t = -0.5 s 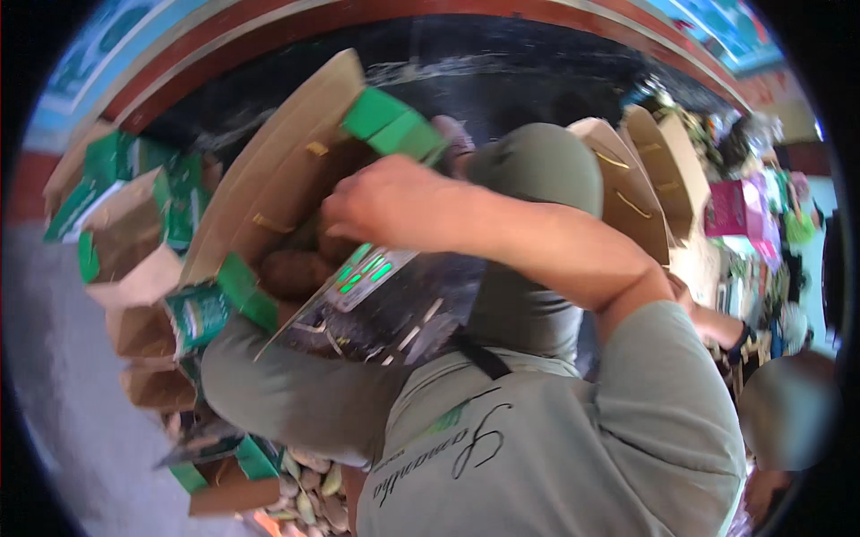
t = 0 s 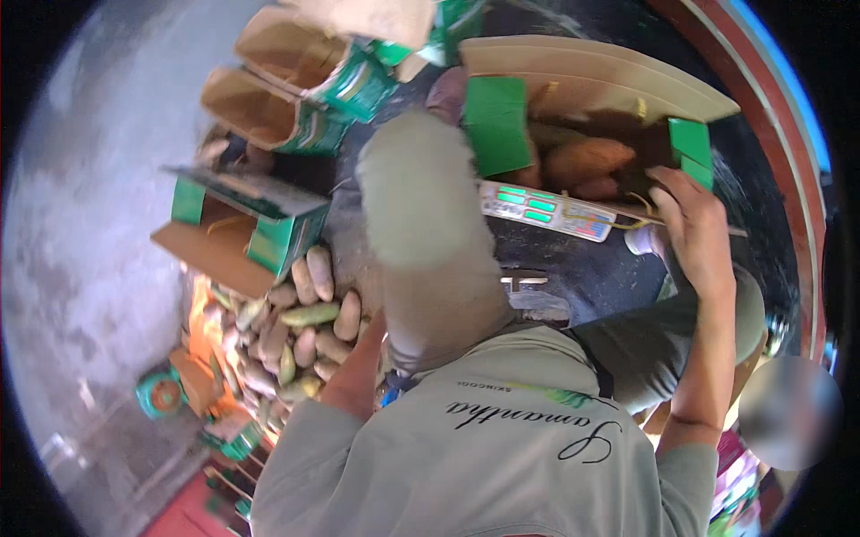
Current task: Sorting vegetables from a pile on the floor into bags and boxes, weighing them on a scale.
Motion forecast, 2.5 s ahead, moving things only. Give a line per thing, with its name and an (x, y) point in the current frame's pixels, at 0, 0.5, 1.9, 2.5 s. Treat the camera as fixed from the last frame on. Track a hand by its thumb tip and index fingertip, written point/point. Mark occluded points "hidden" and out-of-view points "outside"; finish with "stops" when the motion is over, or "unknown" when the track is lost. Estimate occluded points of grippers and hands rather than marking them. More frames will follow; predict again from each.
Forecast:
large tan sweet potato: hidden hidden (344, 273) (533, 97)
left hand: (377, 299)/(360, 287) (380, 303)/(358, 289) (356, 280)/(347, 281) (512, 154)/(464, 95)
right hand: (661, 195)/(660, 176) (676, 180)/(671, 166) (669, 199)/(672, 189) (710, 189)/(712, 184)

